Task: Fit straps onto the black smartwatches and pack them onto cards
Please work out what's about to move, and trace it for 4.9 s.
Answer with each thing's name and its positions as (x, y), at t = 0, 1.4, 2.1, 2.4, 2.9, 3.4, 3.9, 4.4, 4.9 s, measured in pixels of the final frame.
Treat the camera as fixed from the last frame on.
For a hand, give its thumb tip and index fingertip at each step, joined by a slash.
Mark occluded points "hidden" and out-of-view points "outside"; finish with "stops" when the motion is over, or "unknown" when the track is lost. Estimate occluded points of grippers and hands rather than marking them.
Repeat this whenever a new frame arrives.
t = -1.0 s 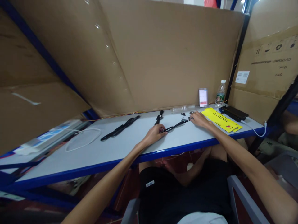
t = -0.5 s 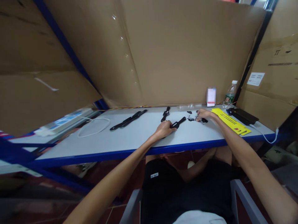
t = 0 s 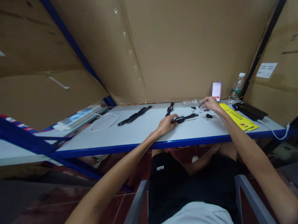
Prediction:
gray smartwatch case: (202, 103) (185, 120) (185, 120) (185, 119) (185, 119) (184, 117) (186, 120) hidden hidden
black smartwatch face: (209, 116) (209, 116) (209, 116) (209, 116) (209, 116) (210, 117) (210, 117) (188, 118) (186, 121)
left hand: (175, 123)/(178, 119) (179, 122)/(180, 118) (182, 120)/(179, 121) (182, 120)/(179, 121) (182, 120)/(179, 120) (181, 119)/(178, 121) (183, 120)/(179, 119) (183, 121)/(181, 121) (178, 120)/(180, 120)
right hand: (201, 108)/(200, 105) (186, 116)/(184, 117) (187, 121)/(185, 117) (187, 122)/(185, 115) (188, 121)/(185, 116) (195, 111)/(193, 108) (208, 116)/(209, 117) (189, 117)/(190, 117) (186, 117)/(186, 118)

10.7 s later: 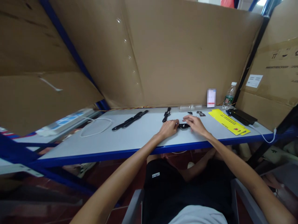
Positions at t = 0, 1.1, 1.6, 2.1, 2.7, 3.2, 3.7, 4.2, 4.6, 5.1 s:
left hand: (177, 124)/(178, 125) (177, 124)/(179, 125) (178, 125)/(180, 124) (180, 128)/(179, 126) (183, 131)/(178, 128) (186, 130)/(179, 127) (182, 128)/(180, 128) (181, 128)/(179, 128) (183, 129)/(179, 128) (185, 130)/(179, 129)
right hand: (187, 120)/(184, 119) (190, 122)/(189, 123) (191, 124)/(189, 122) (189, 127)/(189, 127) (189, 127)/(190, 127) (188, 124)/(188, 125) (191, 125)/(190, 127) (190, 127)/(189, 128) (190, 126)/(189, 127) (183, 127)/(187, 129)

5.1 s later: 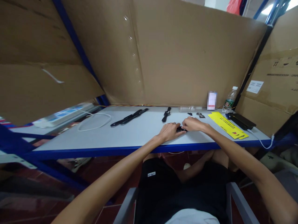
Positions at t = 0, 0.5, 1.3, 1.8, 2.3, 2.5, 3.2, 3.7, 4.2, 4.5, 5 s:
right hand: (182, 128)/(186, 131) (186, 126)/(187, 129) (189, 130)/(190, 129) (189, 131)/(190, 131) (189, 131)/(189, 132) (190, 131)/(189, 130) (184, 132)/(186, 133) (186, 130)/(186, 131) (189, 131)/(189, 131) stops

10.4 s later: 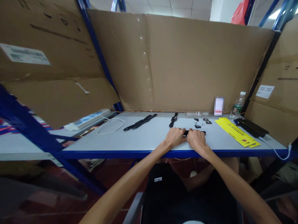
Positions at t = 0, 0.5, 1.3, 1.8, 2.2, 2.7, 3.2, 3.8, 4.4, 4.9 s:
black watch strap: (187, 133) (187, 135) (187, 136) (190, 132) (188, 132) (187, 130) (171, 123) (168, 119) stops
black smartwatch face: (187, 133) (187, 135) (187, 136) (190, 132) (188, 132) (187, 130) (170, 124) (167, 119) stops
left hand: (189, 137)/(183, 135) (192, 139)/(184, 136) (192, 139)/(184, 137) (190, 138)/(184, 133) (188, 137)/(181, 133) (181, 133)/(180, 134) (161, 127)/(160, 130) (163, 122)/(161, 123) (157, 120)/(156, 121) (145, 125)/(141, 124)
right hand: (190, 133)/(191, 134) (194, 137)/(192, 137) (194, 136)/(193, 137) (197, 132)/(196, 129) (194, 134)/(193, 132) (193, 132)/(193, 131) (196, 127)/(195, 124) (197, 129)/(195, 130) stops

